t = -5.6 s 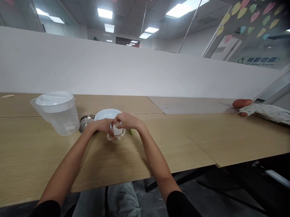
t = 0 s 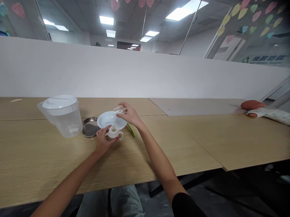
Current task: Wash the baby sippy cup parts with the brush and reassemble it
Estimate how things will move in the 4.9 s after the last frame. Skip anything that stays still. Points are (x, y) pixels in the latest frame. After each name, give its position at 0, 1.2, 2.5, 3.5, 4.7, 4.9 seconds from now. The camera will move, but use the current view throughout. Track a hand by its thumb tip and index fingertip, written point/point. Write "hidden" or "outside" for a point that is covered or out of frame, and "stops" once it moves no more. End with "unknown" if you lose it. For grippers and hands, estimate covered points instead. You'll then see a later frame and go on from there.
clear sippy cup with white handles: (114, 137) (113, 138) (114, 139) (111, 144) (114, 136) (114, 138)
white screw collar ring: (114, 131) (112, 130) (113, 122) (110, 124) hidden hidden
clear dome cap: (119, 110) hidden hidden hidden (119, 122) (119, 122)
clear silicone nipple: (114, 128) hidden (113, 118) (111, 122) hidden hidden
left hand: (118, 137)/(112, 126) (116, 137)/(111, 126) (112, 131)/(114, 128) (102, 124)/(102, 122) (113, 124)/(113, 125) (114, 126)/(113, 124)
right hand: (117, 116)/(118, 107) (110, 134)/(112, 127) (115, 115)/(110, 111) (115, 117)/(112, 113) (121, 136)/(122, 139) (122, 134)/(122, 137)

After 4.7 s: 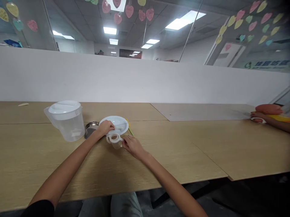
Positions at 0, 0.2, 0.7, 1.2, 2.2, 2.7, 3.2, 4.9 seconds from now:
white screw collar ring: hidden hidden (113, 129) (119, 131) (112, 127) (103, 128) (105, 131) hidden
clear silicone nipple: hidden hidden hidden (122, 123) (115, 123) (123, 126) (123, 128) hidden
clear pitcher with white lid: (68, 121) (68, 121) (68, 121) (68, 121) (68, 121) (68, 121) (68, 121) (76, 111)
left hand: (114, 129)/(115, 129) (116, 130)/(115, 129) (119, 130)/(119, 126) (124, 135)/(122, 119) (114, 129)/(114, 120) (106, 128)/(104, 123) (108, 131)/(107, 128) (65, 99)/(62, 105)
right hand: (122, 141)/(123, 144) (123, 139)/(124, 142) (124, 138)/(122, 139) (125, 125)/(120, 120) (115, 121)/(114, 120) (121, 126)/(123, 124) (123, 129)/(120, 126) (129, 129)/(128, 129)

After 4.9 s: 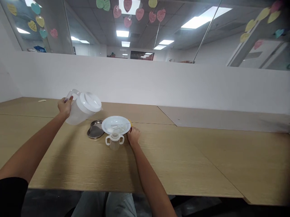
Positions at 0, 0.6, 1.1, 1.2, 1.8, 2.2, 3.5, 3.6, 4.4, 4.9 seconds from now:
clear pitcher with white lid: (82, 108) (99, 106) (99, 107) (98, 107) (101, 116) (103, 119) hidden hidden (78, 114) (78, 114)
yellow sponge brush with green handle: (131, 127) (131, 127) (131, 127) (131, 127) (131, 127) (131, 127) (131, 127) (131, 127) (137, 128) (137, 128)
left hand: (73, 96)/(71, 102) (101, 91)/(98, 93) (103, 93)/(99, 95) (98, 93)/(95, 95) (100, 99)/(95, 102) (101, 101)/(98, 102) unknown
right hand: (131, 129)/(131, 130) (131, 129)/(131, 130) (131, 129)/(130, 130) (131, 129)/(130, 130) (131, 130)/(130, 130) (130, 129)/(130, 130) (131, 130)/(130, 131) (130, 130)/(130, 131) (138, 133)/(137, 131) (138, 132)/(138, 129)

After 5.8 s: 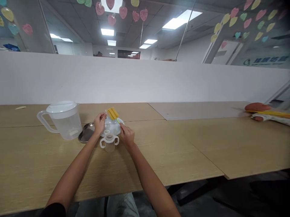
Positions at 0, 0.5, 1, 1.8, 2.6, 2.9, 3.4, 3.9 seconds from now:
thin weighted straw: (106, 112) (108, 110) (112, 114) (111, 113) (110, 111) (111, 112) (96, 114) hidden
left hand: (106, 114)/(107, 115) (106, 111)/(108, 115) (113, 115)/(112, 115) (109, 112)/(110, 118) (109, 114)/(109, 114) (111, 113)/(109, 116) (96, 114)/(94, 117) (95, 123)/(93, 126)

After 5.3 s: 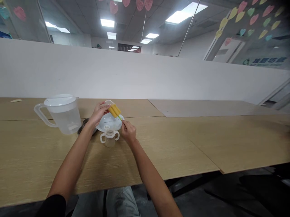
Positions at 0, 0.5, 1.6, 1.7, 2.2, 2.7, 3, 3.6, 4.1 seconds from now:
clear dome cap: (109, 106) (108, 113) hidden hidden (90, 124) hidden hidden hidden hidden
yellow sponge brush with green handle: (120, 116) (117, 122) (121, 118) (121, 117) (121, 118) (123, 116) (122, 117) stops
left hand: (110, 106)/(107, 103) (113, 112)/(106, 114) (93, 123)/(96, 118) (93, 122)/(96, 115) (117, 126)/(118, 126) (110, 106)/(109, 105) (113, 107)/(111, 105) (111, 106)/(110, 110) (106, 102)/(108, 108)

